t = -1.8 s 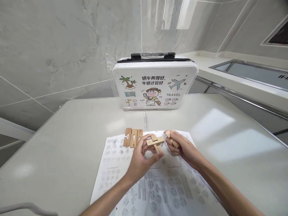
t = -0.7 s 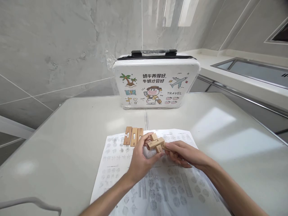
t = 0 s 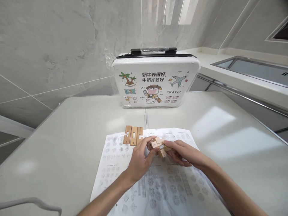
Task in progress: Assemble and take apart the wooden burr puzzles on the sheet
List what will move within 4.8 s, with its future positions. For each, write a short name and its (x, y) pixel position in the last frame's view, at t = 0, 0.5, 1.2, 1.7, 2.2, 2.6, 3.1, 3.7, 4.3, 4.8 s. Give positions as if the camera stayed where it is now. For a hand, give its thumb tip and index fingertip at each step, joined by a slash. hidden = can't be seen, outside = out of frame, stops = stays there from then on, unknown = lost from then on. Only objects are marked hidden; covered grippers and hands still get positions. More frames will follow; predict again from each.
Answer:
small wooden burr puzzle: (158, 145) (157, 145) (159, 147) (157, 144) (164, 133) (178, 126) (182, 127) stops
flat wooden piece with T-shaped notch: (127, 134) (127, 134) (127, 134) (127, 134) (127, 134) (127, 134) (127, 134) (130, 136) (132, 137) (137, 139)
flat wooden piece with closed slot: (134, 136) (134, 136) (134, 136) (134, 136) (134, 136) (134, 136) (134, 136) (135, 136) (136, 136) (149, 147)
flat wooden piece with side notch: (140, 134) (140, 134) (140, 134) (140, 134) (140, 134) (140, 134) (140, 134) (140, 134) (144, 137) (159, 148)
left hand: (158, 146)/(157, 137) (158, 148)/(156, 138) (167, 159)/(162, 138) (164, 153)/(157, 134) (162, 149)/(154, 131) (161, 145)/(158, 141) (161, 146)/(160, 144) (152, 142)/(150, 134) (143, 147)/(140, 124) (157, 167)/(156, 135)
right hand: (163, 141)/(181, 161) (162, 141)/(172, 156) (161, 145)/(170, 160) (162, 143)/(160, 145) (169, 132)/(173, 146) (176, 127)/(179, 131) (181, 127)/(182, 130) (163, 137)/(166, 143) (161, 140)/(163, 145) (157, 149)/(158, 148)

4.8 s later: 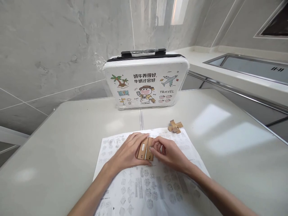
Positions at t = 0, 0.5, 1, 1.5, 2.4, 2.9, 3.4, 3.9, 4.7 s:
flat wooden piece with T-shaped notch: (130, 142) (135, 144) (135, 154) stops
flat wooden piece with closed slot: (143, 148) (141, 144) (133, 134) (142, 143) (142, 146) (144, 141) (145, 142) (145, 143) (147, 148)
flat wooden piece with side notch: (150, 149) (149, 148) (148, 152) (145, 163) (145, 166) (146, 160) (146, 160) (146, 160) (147, 155)
left hand: (152, 168)/(150, 135) (146, 156)/(142, 131) (120, 128)/(140, 128) (131, 142)/(151, 141) (134, 142)/(151, 147) (133, 136)/(152, 140) (134, 137)/(151, 139) (136, 137)/(153, 143) (141, 144)/(157, 146)
right hand: (151, 150)/(152, 149) (151, 160)/(152, 155) (152, 167)/(150, 160) (154, 181)/(149, 172) (154, 185)/(150, 176) (153, 177)/(151, 169) (153, 176)/(151, 168) (153, 174)/(151, 165) (156, 166)/(153, 163)

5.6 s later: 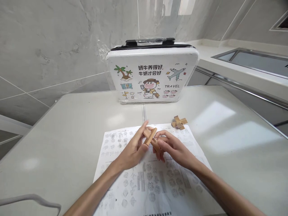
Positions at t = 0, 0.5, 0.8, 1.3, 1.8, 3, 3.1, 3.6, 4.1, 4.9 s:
flat wooden piece with T-shaped notch: (138, 148) (138, 148) (138, 148) hidden hidden (139, 147) (142, 148) (150, 151) (161, 132) (152, 142)
flat wooden piece with closed slot: (151, 137) (153, 141) (154, 139) (152, 140) (152, 138) (132, 126) (133, 126) (137, 128) (146, 134) (149, 141)
flat wooden piece with side notch: (153, 142) (157, 141) (157, 142) (157, 141) (155, 141) (136, 130) (137, 130) (140, 135) (147, 140) (148, 142)
left hand: (148, 144)/(147, 120) (154, 142)/(153, 129) (157, 149)/(153, 129) (150, 136)/(153, 129) (148, 136)/(152, 135) (129, 121)/(130, 130) (130, 121)/(130, 130) (133, 124)/(134, 133) (142, 130)/(143, 135) (147, 134)/(148, 138)
right hand: (156, 142)/(153, 142) (155, 142)/(157, 145) (155, 143)/(156, 147) (155, 143)/(155, 145) (152, 146)/(152, 145) (149, 159)/(138, 154) (150, 157)/(138, 153) (149, 159)/(143, 140) (162, 133)/(160, 125) (152, 153)/(152, 132)

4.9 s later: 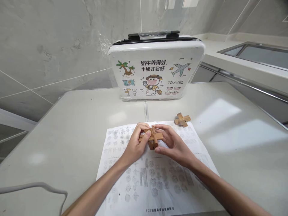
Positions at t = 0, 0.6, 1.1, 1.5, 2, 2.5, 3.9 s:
flat wooden piece with T-shaped notch: (154, 138) (154, 141) (154, 142) (153, 142) (148, 133) (165, 118) (168, 114)
flat wooden piece with closed slot: (152, 137) (155, 139) (155, 140) (155, 139) (148, 132) (165, 118) (168, 114)
flat wooden piece with side notch: (151, 139) (152, 141) (153, 140) (153, 139) (147, 133) (165, 117) (168, 113)
left hand: (150, 130)/(151, 134) (152, 133)/(153, 137) (153, 132)/(152, 136) (153, 131)/(149, 136) (142, 123)/(142, 130) (141, 124)/(143, 122) (145, 126)/(147, 126)
right hand: (154, 149)/(155, 128) (153, 155)/(152, 131) (151, 156)/(156, 133) (152, 155)/(154, 133) (154, 140)/(155, 150) (168, 123)/(167, 132) (161, 128)/(163, 134)

